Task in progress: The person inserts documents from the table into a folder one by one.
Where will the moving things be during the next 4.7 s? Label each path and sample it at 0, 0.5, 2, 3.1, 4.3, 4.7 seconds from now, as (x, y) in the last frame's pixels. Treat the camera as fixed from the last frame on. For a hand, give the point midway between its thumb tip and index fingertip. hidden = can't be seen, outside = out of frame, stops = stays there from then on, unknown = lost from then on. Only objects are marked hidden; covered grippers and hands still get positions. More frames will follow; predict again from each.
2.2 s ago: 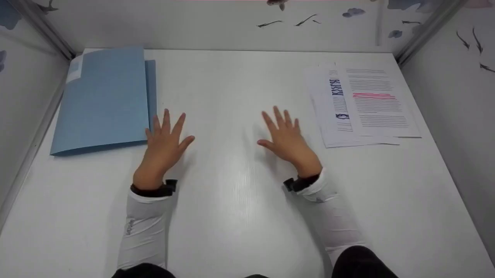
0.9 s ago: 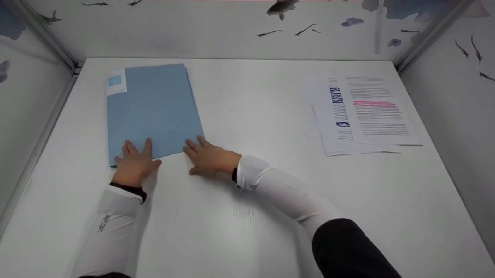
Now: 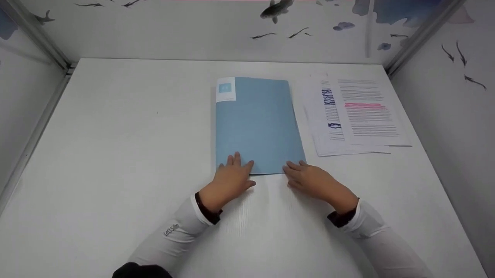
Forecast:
blue folder with metal clip: (258, 124) (258, 124) (253, 135) (235, 135) (223, 137) (222, 137)
left hand: (256, 173) (246, 163) (224, 153) (212, 152) (217, 151) (232, 142)
right hand: (290, 176) (289, 177) (296, 161) unknown

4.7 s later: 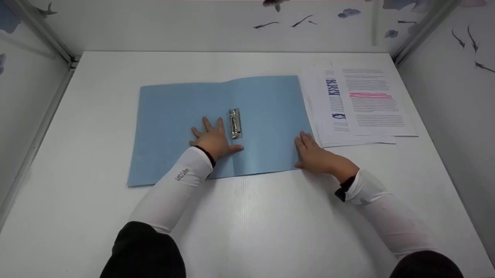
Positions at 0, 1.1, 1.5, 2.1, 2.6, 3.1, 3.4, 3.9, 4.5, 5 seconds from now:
left hand: (235, 134) (237, 136) (238, 135) (237, 135) (224, 127) (236, 131) stops
right hand: (298, 151) (264, 112) (250, 118) unknown

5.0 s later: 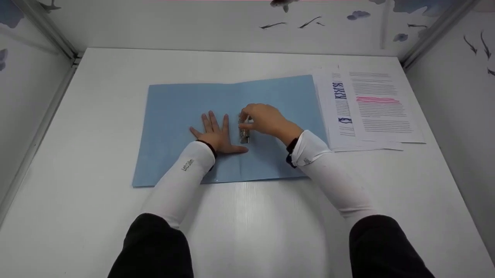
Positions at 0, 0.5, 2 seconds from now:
right hand: (245, 126) (246, 123) (246, 102)

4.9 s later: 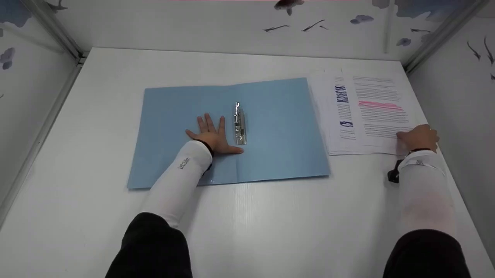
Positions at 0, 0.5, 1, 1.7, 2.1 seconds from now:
printed sheet with pink highlighting: (383, 109) (381, 108) (365, 105) (380, 94) (394, 83)
right hand: (412, 134) (410, 131) (392, 125) unknown

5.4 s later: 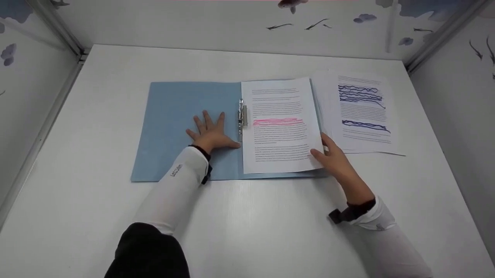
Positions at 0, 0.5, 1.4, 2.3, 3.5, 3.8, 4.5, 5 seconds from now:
printed sheet with two blue scribbled bands: (364, 113) (364, 113) (364, 113) (365, 114) (370, 115) (370, 111) (367, 94) (322, 99)
right hand: (320, 142) (325, 144) (385, 122) (392, 137) (408, 137) (407, 140) (395, 129) (360, 130)

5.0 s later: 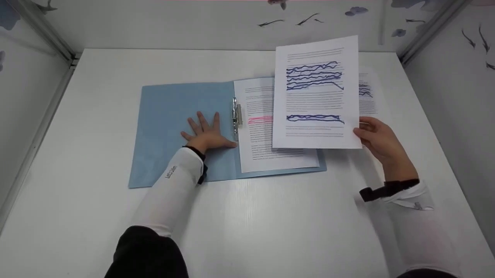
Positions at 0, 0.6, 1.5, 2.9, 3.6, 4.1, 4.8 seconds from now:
printed sheet with two blue scribbled bands: (316, 94) (281, 115) (275, 121) stops
printed sheet with one blue scribbled band: (367, 104) (367, 104) (367, 104) (367, 104) (367, 104) (357, 105) (356, 107)
right hand: (356, 124) (326, 135) (318, 140) (362, 120) (387, 130) (387, 135) (396, 136)

